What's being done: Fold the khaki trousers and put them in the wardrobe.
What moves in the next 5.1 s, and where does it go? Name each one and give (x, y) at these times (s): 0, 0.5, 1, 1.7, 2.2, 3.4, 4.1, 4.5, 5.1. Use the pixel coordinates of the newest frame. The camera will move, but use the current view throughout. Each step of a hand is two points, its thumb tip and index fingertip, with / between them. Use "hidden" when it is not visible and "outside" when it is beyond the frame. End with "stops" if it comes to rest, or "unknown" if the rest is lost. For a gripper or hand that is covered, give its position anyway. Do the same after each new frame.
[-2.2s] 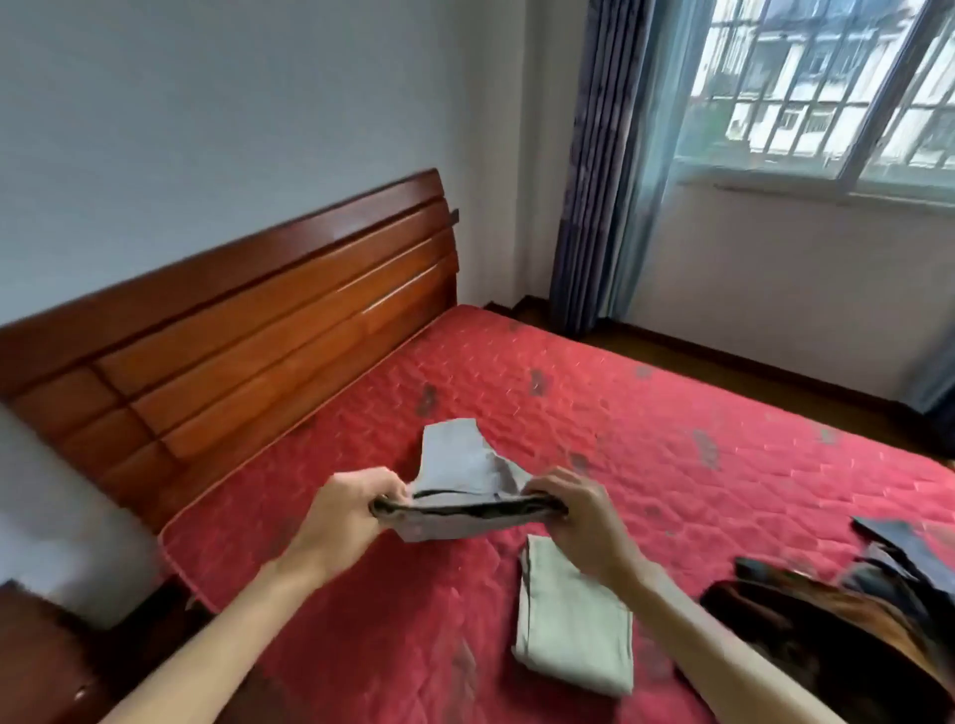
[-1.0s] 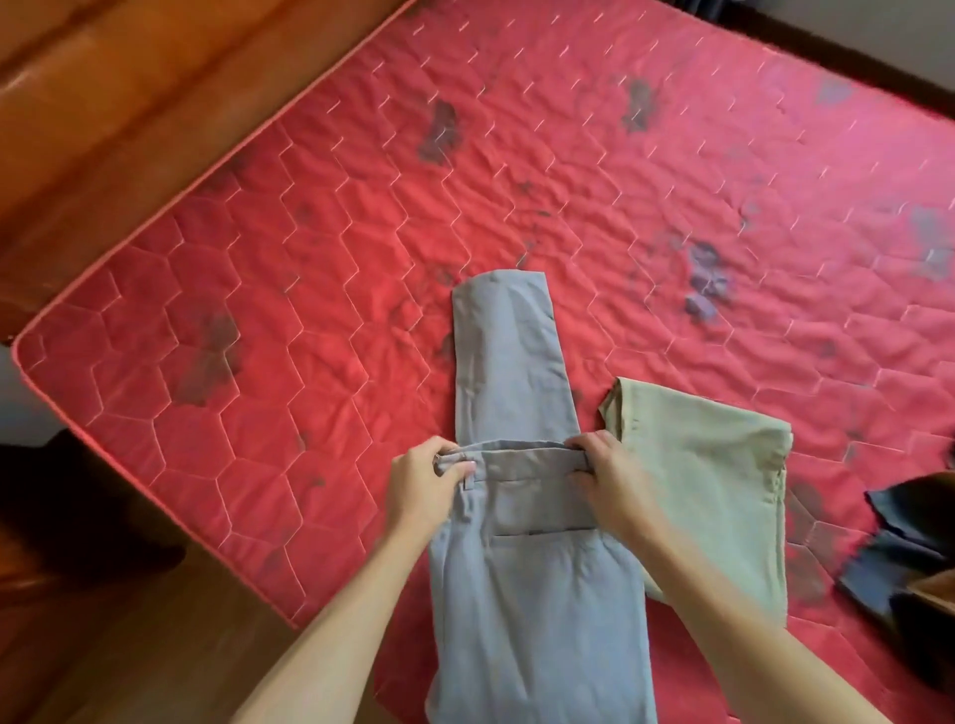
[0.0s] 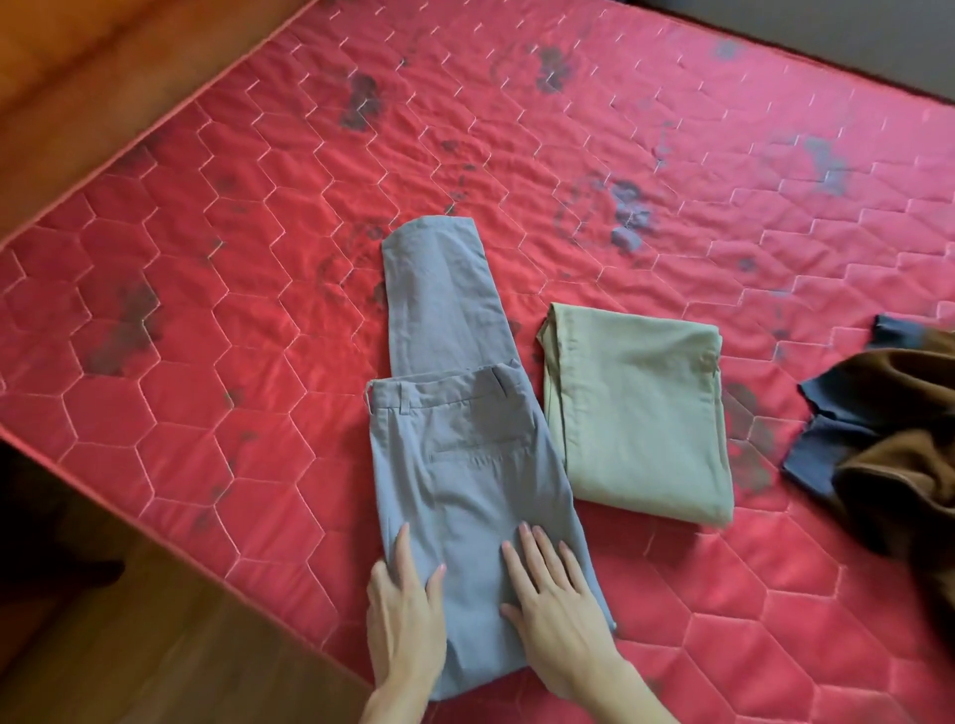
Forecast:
gray-beige trousers: (470, 455) (469, 476) (452, 436) (448, 324) (454, 349) (633, 401) (708, 304) hidden hidden
light green khaki trousers: (639, 413) (639, 413) (639, 413) (639, 413) (639, 413) (639, 413) (855, 224) hidden hidden
left hand: (447, 572)/(409, 525) (451, 621)/(428, 618) (358, 440)/(367, 435) (417, 288)/(371, 273) (439, 325)/(373, 344) (613, 388)/(567, 404) (640, 301)/(596, 305) unknown
right hand: (512, 615)/(516, 569) (564, 623)/(576, 605) (552, 464)/(562, 489) (472, 303)/(511, 288) (470, 336)/(494, 345) (675, 414)/(691, 446) (864, 289)/(776, 306) unknown

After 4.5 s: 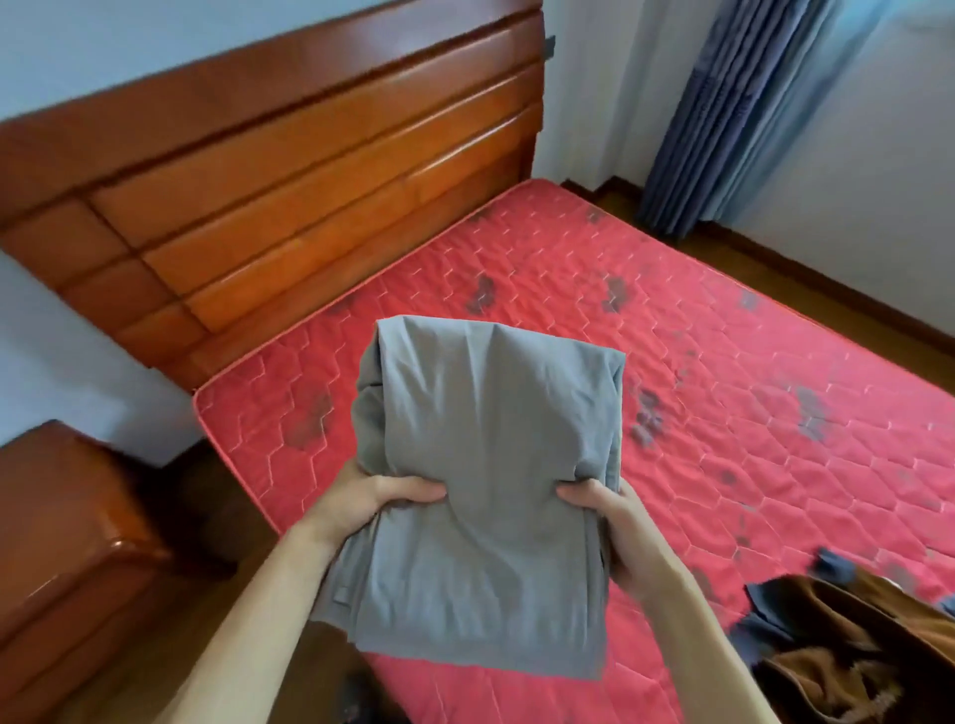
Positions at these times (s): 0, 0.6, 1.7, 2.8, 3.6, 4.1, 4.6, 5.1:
gray-beige trousers: (489, 493) outside outside outside hidden hidden hidden hidden
left hand: (443, 504)/(439, 452) outside unknown
right hand: (557, 506)/(540, 470) outside unknown

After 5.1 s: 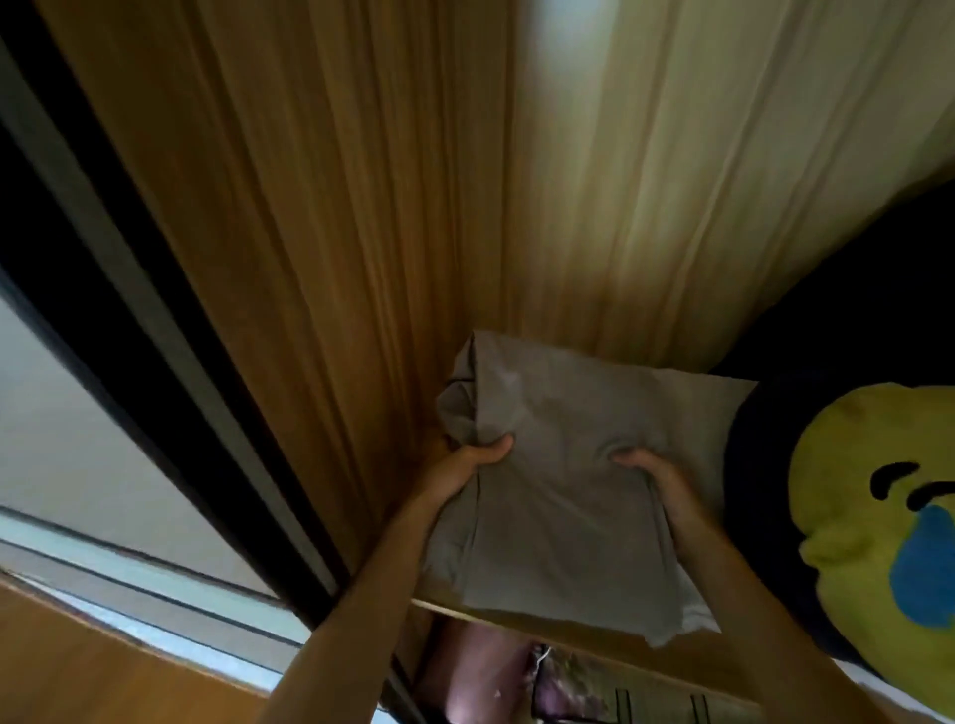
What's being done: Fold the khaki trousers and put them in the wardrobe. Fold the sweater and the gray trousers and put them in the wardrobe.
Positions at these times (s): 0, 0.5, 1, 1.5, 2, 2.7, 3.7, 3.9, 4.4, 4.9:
gray-beige trousers: (555, 485) (516, 459) (517, 464) (517, 463) (517, 463) (517, 463) hidden hidden hidden hidden
light green khaki trousers: hidden (507, 551) (531, 564) (531, 564) (531, 564) (531, 564) hidden hidden hidden hidden
left hand: (524, 440)/(490, 418) (483, 422)/(442, 397) (505, 454)/(489, 417) (489, 465)/(461, 426) (433, 552)/(402, 506) outside unknown
right hand: (610, 455)/(601, 455) (566, 424)/(585, 428) (508, 466)/(511, 426) (505, 471)/(513, 440) (438, 541)/(432, 501) outside unknown

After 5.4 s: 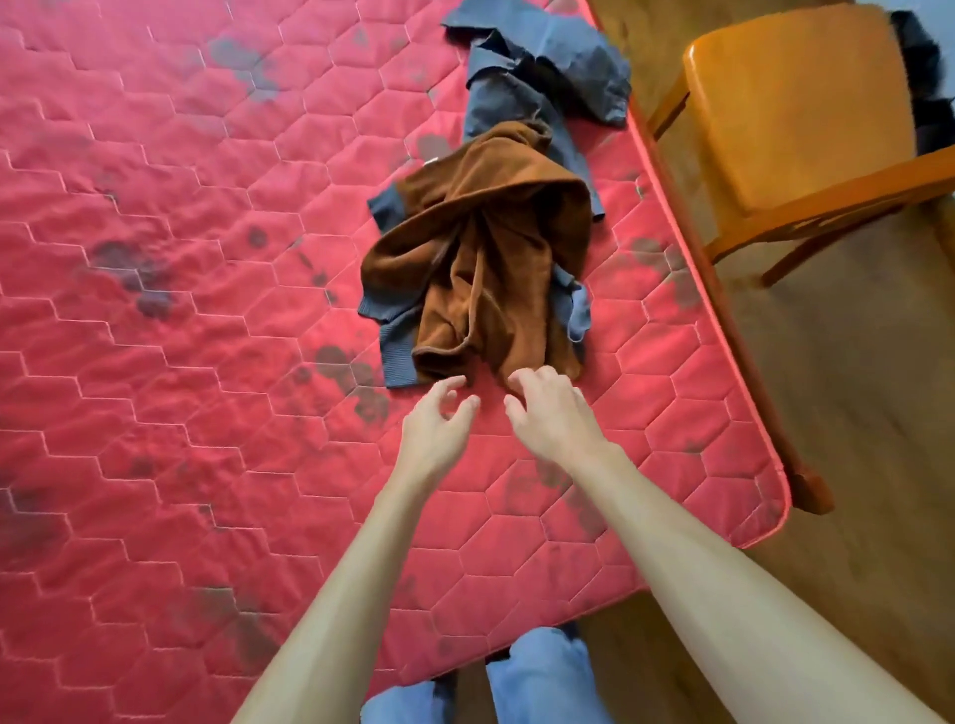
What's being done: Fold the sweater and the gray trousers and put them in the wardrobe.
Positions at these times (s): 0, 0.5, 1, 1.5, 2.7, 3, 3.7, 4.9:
brown sweater with gray trim: (477, 261) (480, 263) (485, 273) (424, 471) (104, 579) (223, 691) (298, 639) outside
left hand: (476, 397)/(469, 378) (457, 361)/(465, 360) (468, 385)/(478, 364) (264, 501)/(310, 457) unknown
right hand: (508, 395)/(514, 379) (497, 373)/(469, 323) (506, 363)/(498, 334) (524, 417)/(519, 396) outside unknown

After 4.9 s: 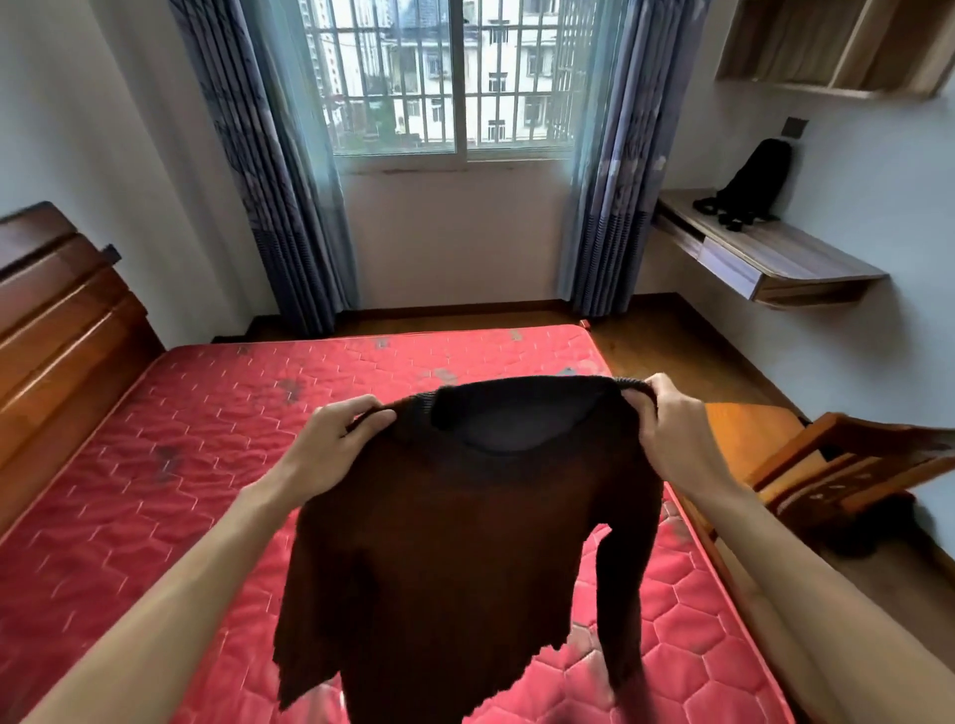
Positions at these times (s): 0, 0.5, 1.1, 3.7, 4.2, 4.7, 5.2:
brown sweater with gray trim: (463, 545) (500, 609) (462, 508) hidden hidden (550, 515) (496, 570)
left hand: (392, 414)/(387, 435) (376, 481)/(354, 505) (412, 454)/(405, 464) unknown
right hand: (628, 385)/(639, 402) (589, 450)/(596, 459) (499, 446)/(508, 453) unknown

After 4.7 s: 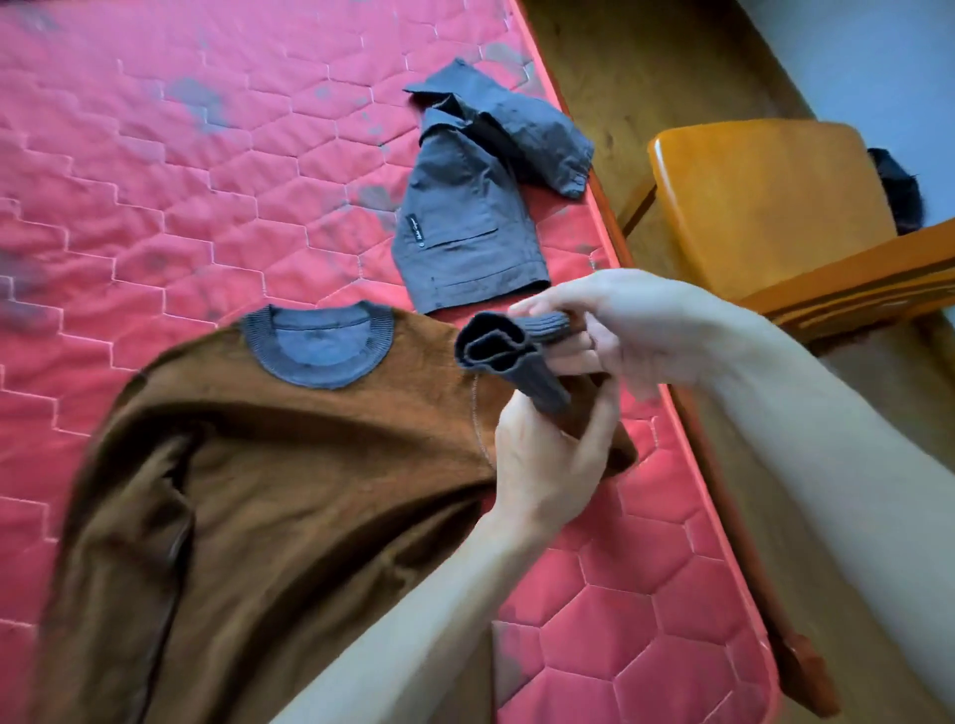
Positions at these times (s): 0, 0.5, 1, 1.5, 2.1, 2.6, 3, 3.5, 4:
brown sweater with gray trim: (298, 515) (268, 542) (254, 532) (260, 539) (224, 532) outside (132, 560) (261, 540) (326, 555)
left hand: (613, 371)/(595, 374) (210, 460)/(211, 457) (98, 551)/(94, 523) (51, 631)/(21, 638) outside unknown
right hand: (523, 311)/(512, 324) (314, 425)/(301, 422) (246, 504)/(244, 479) (42, 683)/(78, 658) outside outside unknown

